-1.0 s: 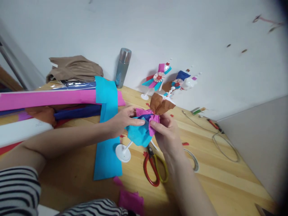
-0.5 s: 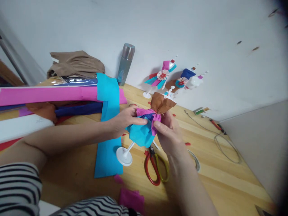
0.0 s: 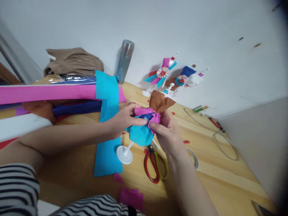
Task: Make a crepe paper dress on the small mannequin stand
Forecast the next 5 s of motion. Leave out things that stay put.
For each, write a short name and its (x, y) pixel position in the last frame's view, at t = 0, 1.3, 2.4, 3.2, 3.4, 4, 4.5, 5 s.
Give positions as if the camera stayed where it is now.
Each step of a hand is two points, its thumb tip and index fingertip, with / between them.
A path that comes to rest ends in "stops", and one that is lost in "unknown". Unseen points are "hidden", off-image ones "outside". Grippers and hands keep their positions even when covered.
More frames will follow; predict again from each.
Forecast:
small mannequin in brown, pink and turquoise paper dress: (147, 120) (151, 119) (152, 123) (156, 123) (155, 124) (153, 126) (164, 123) (165, 124)
left hand: (149, 123)/(148, 111) (151, 122)/(150, 108) (148, 121)/(143, 120) (149, 133)/(145, 134) (151, 133)/(140, 133) (151, 132)/(142, 123) (149, 119)/(151, 117) (155, 139)/(154, 133)
right hand: (148, 122)/(152, 102) (151, 118)/(158, 98) (154, 115)/(163, 103) (159, 115)/(165, 104) (157, 117)/(163, 104) (160, 115)/(161, 105) (180, 112)/(176, 105) (180, 113)/(175, 105)

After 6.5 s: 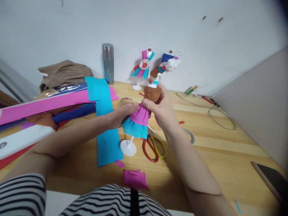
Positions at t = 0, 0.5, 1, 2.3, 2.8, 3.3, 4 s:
small mannequin in brown, pink and turquoise paper dress: (141, 116) (146, 119) (137, 120) (131, 120) stops
left hand: (142, 105)/(149, 113) (149, 115)/(148, 120) (143, 109)/(139, 117) unknown
right hand: (140, 100)/(147, 84) (136, 99)/(147, 90) (149, 104)/(152, 95) (140, 122)/(138, 124) (143, 121)/(140, 124) (139, 122)/(139, 124) (136, 124)/(133, 121)

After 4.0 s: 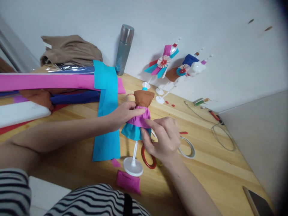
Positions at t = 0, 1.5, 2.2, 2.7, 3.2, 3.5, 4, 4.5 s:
small mannequin in brown, pink and turquoise paper dress: (140, 118) hidden (135, 119) (135, 118) (136, 121) (138, 123) (138, 124) (139, 126)
right hand: (144, 126)/(143, 123) (141, 136)/(141, 136) (141, 128)/(143, 130) (148, 130)/(146, 138) (145, 128)/(143, 130) (149, 125)/(146, 129) (147, 126)/(146, 129) (150, 127)/(147, 128)

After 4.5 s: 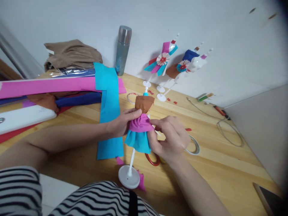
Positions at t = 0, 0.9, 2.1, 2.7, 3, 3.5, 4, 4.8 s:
small mannequin in brown, pink and turquoise paper dress: (140, 124) (134, 117) (138, 115) (147, 125) (154, 126) (168, 120) (165, 124) (167, 103)
left hand: (145, 110)/(147, 115) (137, 101)/(142, 111) (146, 99)/(145, 105) (162, 123)/(156, 115) (164, 128)/(159, 120) (161, 144)/(161, 127) (156, 135)/(154, 129) (161, 135)/(158, 130)
right hand: (151, 124)/(148, 126) (144, 128)/(144, 132) (153, 115)/(148, 120) (157, 115)/(146, 112) (160, 114)/(156, 108) (183, 111)/(177, 101) (181, 119)/(176, 101) (163, 130)/(159, 114)

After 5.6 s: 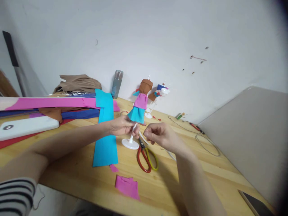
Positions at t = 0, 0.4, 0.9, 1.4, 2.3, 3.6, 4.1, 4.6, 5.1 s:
small mannequin in brown, pink and turquoise paper dress: (141, 103) (145, 111) (145, 113) (143, 113) (144, 115) (142, 115) (145, 118) (145, 119) (151, 128)
scissors with red and yellow handles: (145, 155) (145, 155) (145, 155) (145, 155) (145, 155) (149, 157) (162, 154) (170, 158) (164, 155)
left hand: (138, 124)/(141, 128) (138, 130)/(137, 132) (141, 131)/(140, 135) (140, 132)/(139, 137) (141, 133)/(139, 136) (139, 134)/(138, 137) (137, 134)/(139, 141) (137, 137)/(135, 141) (140, 142)/(139, 150)
right hand: (142, 133)/(150, 140) (139, 140)/(137, 146) (147, 122)/(153, 123) (146, 123)/(147, 128) (152, 120)/(150, 108) (150, 159)/(149, 150) (167, 165)/(156, 153) (170, 158)/(163, 158) (170, 159)/(155, 156)

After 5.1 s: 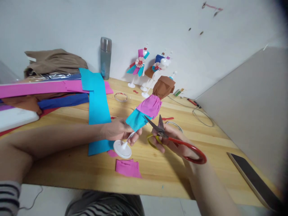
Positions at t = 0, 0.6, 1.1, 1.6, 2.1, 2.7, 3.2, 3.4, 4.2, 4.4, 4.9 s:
small mannequin in brown, pink and turquoise paper dress: (149, 108) (151, 111) (152, 114) (154, 116) (153, 116) stops
scissors with red and yellow handles: (166, 137) (167, 137) (174, 140) (175, 141) (175, 143) (176, 144) (174, 144) (169, 142) (170, 139) stops
left hand: (138, 126)/(138, 134) (141, 133)/(139, 138) (138, 133)/(137, 140) (141, 135)/(139, 141) (141, 135)/(138, 140) (141, 135)/(138, 139) (143, 135)/(140, 139) (142, 135)/(140, 138) (141, 131)/(139, 136) (142, 132)/(139, 137) (142, 134)/(140, 138)
right hand: (174, 141)/(155, 138) (179, 143)/(160, 139) (193, 149)/(164, 141) (191, 150)/(163, 141) (179, 148)/(165, 143) (192, 154)/(166, 144) (176, 150)/(165, 144) (173, 152)/(161, 143) (181, 146)/(159, 139) (183, 144)/(159, 139) (185, 144)/(159, 138)

